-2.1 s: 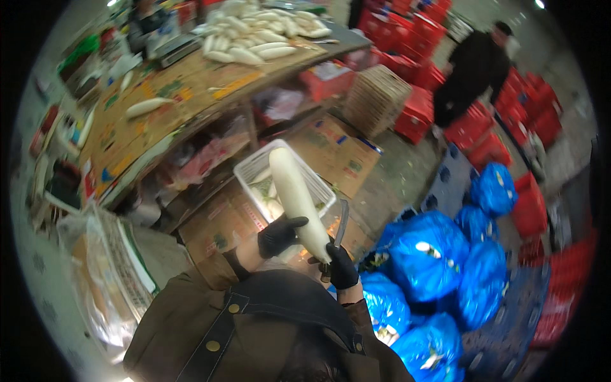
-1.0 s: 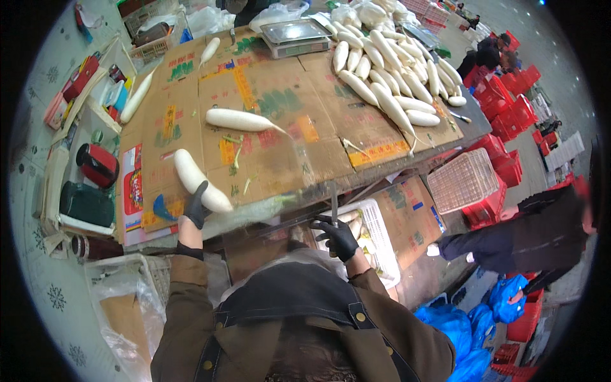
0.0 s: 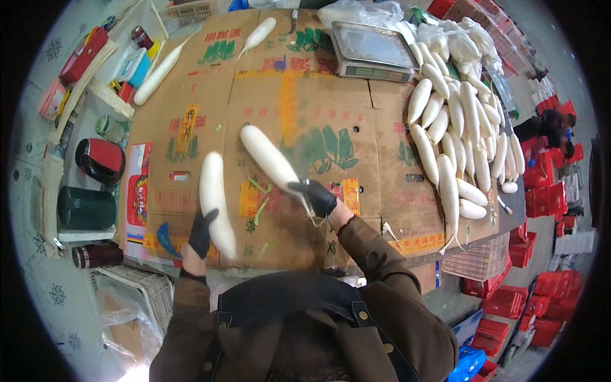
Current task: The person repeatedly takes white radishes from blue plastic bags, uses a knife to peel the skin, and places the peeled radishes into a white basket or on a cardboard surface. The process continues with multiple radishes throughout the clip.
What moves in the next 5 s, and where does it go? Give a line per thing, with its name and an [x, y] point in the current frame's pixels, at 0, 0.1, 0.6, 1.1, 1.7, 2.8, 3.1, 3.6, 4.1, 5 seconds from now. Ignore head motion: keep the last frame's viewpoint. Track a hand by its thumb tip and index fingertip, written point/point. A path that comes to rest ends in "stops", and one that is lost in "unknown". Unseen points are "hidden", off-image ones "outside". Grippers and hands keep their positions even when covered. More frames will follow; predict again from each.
curved knife: [307, 191] [305, 175] [350, 147] [359, 200] [364, 255] [360, 358] [350, 369] [333, 381] outside outside
trimmed white radish: [216, 202] [217, 182] [298, 62] [298, 62] [298, 62] [298, 62] hidden hidden hidden hidden
white radish with thin root: [271, 160] [269, 145] [281, 76] [281, 76] [281, 76] [281, 76] hidden hidden hidden hidden
green stem scraps: [260, 198] [260, 198] [260, 198] [252, 235] [295, 219] hidden hidden hidden hidden hidden
left hand: [215, 211]/[214, 201] [215, 188]/[215, 181] [263, 158]/[256, 140] [255, 273]/[275, 244] [298, 220]/[307, 199] [383, 192]/[380, 181] [400, 216]/[399, 212] [365, 294]/[367, 288] outside outside
right hand: [290, 182]/[288, 189] [289, 166]/[287, 173] [331, 154]/[327, 150] [340, 208]/[335, 204] [343, 258]/[338, 253] [350, 354]/[352, 345] [342, 364]/[346, 357] [320, 379]/[326, 374] outside outside

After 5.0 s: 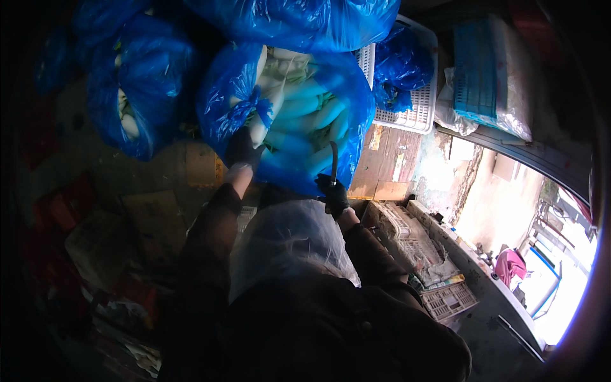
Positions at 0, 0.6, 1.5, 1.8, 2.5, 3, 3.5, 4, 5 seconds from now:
curved knife: [334, 166] [361, 130] [350, 133] [328, 147] [324, 164] [321, 177] [285, 142] [334, 122] [262, 229]
white radish: [265, 113] [318, 143] [282, 132] [263, 162] [278, 183] [221, 161] [242, 168] [236, 184] [197, 276]
left hand: [263, 146]/[251, 130] [308, 166]/[305, 131] [232, 109]/[277, 94] [275, 148]/[268, 141] [291, 208]/[271, 170] [236, 169]/[233, 159] [263, 173]/[244, 159] [243, 193]/[229, 182] [219, 276]/[219, 277]
right hand: [321, 180]/[318, 176] [352, 155]/[338, 145] [347, 175]/[329, 163] [340, 161]/[333, 145] [339, 161]/[335, 158] [332, 187]/[327, 172] [314, 163]/[308, 150] [318, 186]/[303, 172] [307, 198]/[294, 189]

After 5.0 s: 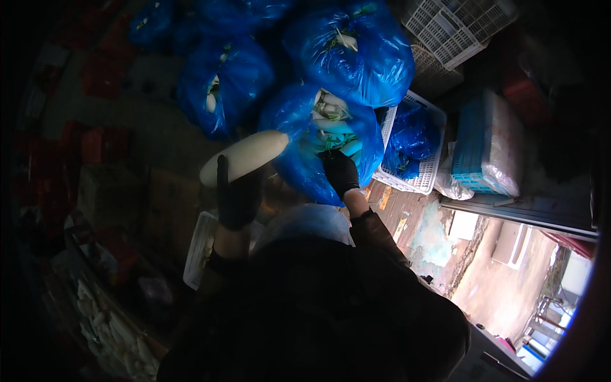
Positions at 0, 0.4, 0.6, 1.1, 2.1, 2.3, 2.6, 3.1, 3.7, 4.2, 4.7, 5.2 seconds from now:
curved knife: [303, 131] [281, 139] [226, 155] [210, 189] [192, 233] [198, 228] [224, 244] [256, 184] [354, 159] [357, 161] [368, 159] [390, 165]
white radish: [244, 158] [226, 179] [195, 201] [160, 271] [178, 338] [199, 352] outside hidden hidden hidden hidden hidden
left hand: [252, 173]/[261, 157] [237, 188]/[242, 174] [206, 208]/[202, 194] [151, 284]/[157, 262] [179, 337]/[176, 336] [194, 351]/[193, 348] [215, 367]/[208, 370] [182, 267]/[182, 262] [304, 146]/[300, 142] [297, 130]/[299, 119] [292, 105]/[292, 103] [328, 158]/[330, 150]
right hand: [323, 160]/[317, 154] [267, 174]/[260, 157] [219, 195]/[208, 183] [179, 272]/[158, 264] [199, 244]/[199, 246] [205, 240]/[204, 242] [209, 241]/[208, 243] [249, 204]/[250, 201] [342, 171]/[340, 167] [343, 177]/[347, 164] [357, 163]/[354, 163] [371, 174]/[377, 170]

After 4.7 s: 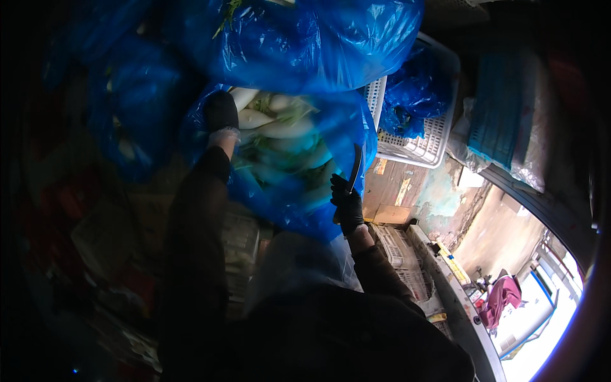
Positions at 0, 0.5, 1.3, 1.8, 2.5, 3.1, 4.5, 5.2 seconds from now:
curved knife: [354, 170] [387, 163] [364, 176] [367, 163] [384, 161] [342, 162] hidden [272, 255]
long-rooted white radish: hidden hidden hidden hidden hidden [315, 179] [260, 247] [221, 251]
left hand: [226, 103]/[225, 99] [296, 174]/[297, 158] [276, 173]/[267, 163] [286, 180]/[287, 183] [285, 143]/[281, 123] [313, 216]/[294, 194] [275, 268]/[262, 235] [202, 253]/[199, 224]
right hand: [337, 184]/[333, 177] [361, 180]/[368, 170] [344, 194]/[343, 179] [350, 179]/[353, 167] [365, 175]/[366, 163] [325, 181]/[324, 177] [300, 233]/[292, 222] [265, 293]/[255, 266]

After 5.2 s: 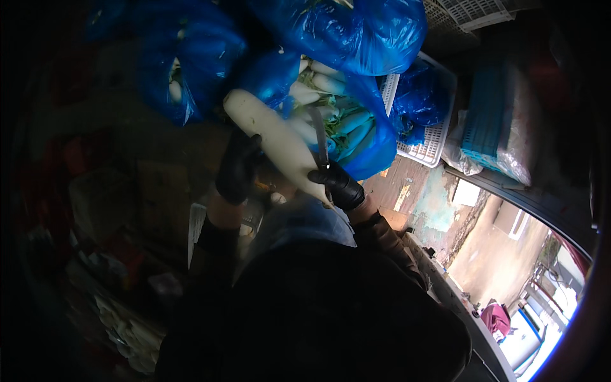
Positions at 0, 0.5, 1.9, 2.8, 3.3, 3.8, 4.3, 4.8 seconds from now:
curved knife: [321, 141] [278, 180] [121, 224] [152, 301] [162, 323] [169, 290] [190, 254] [347, 120]
long-rooted white radish: [275, 139] [207, 166] [120, 256] [146, 314] [176, 321] [244, 370] hidden hidden
left hand: [255, 142]/[258, 123] [159, 163]/[190, 134] [114, 282]/[114, 250] [141, 318]/[130, 302] [176, 332]/[167, 314] [245, 374]/[243, 368] [193, 307]/[191, 300] [244, 187]/[247, 180]
right hand: [308, 175]/[299, 161] [265, 222]/[256, 170] [139, 258]/[125, 236] [179, 324]/[152, 302] [179, 336]/[172, 320] [185, 303]/[186, 293] [211, 278]/[202, 259] [340, 142]/[339, 139]

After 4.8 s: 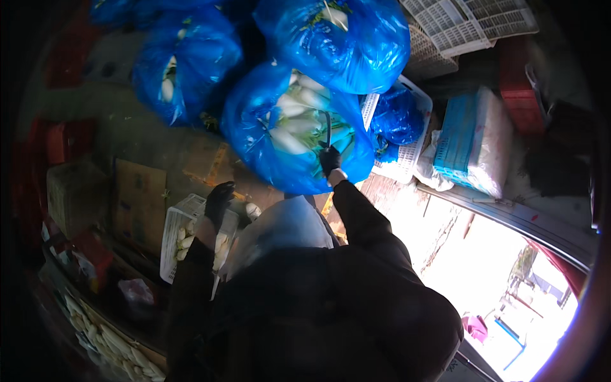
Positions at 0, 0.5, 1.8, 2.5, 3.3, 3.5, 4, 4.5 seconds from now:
curved knife: [328, 134] [369, 151] [317, 157] [286, 153] [275, 172] [235, 174] [149, 251] [138, 301]
large long-rooted white radish: hidden hidden [288, 143] [238, 162] [194, 156] [147, 185] [118, 291] [120, 325]
left hand: [227, 190]/[230, 184] [318, 181]/[322, 173] [268, 166]/[270, 148] [251, 203]/[242, 163] [186, 178]/[182, 145] [161, 220]/[131, 194] [120, 321]/[102, 285] [128, 340]/[110, 318]
right hand: [320, 154]/[319, 151] [360, 162]/[360, 154] [301, 173]/[302, 156] [310, 169]/[297, 154] [270, 213]/[260, 171] [228, 235]/[215, 199] [182, 295]/[160, 268] [175, 329]/[135, 303]

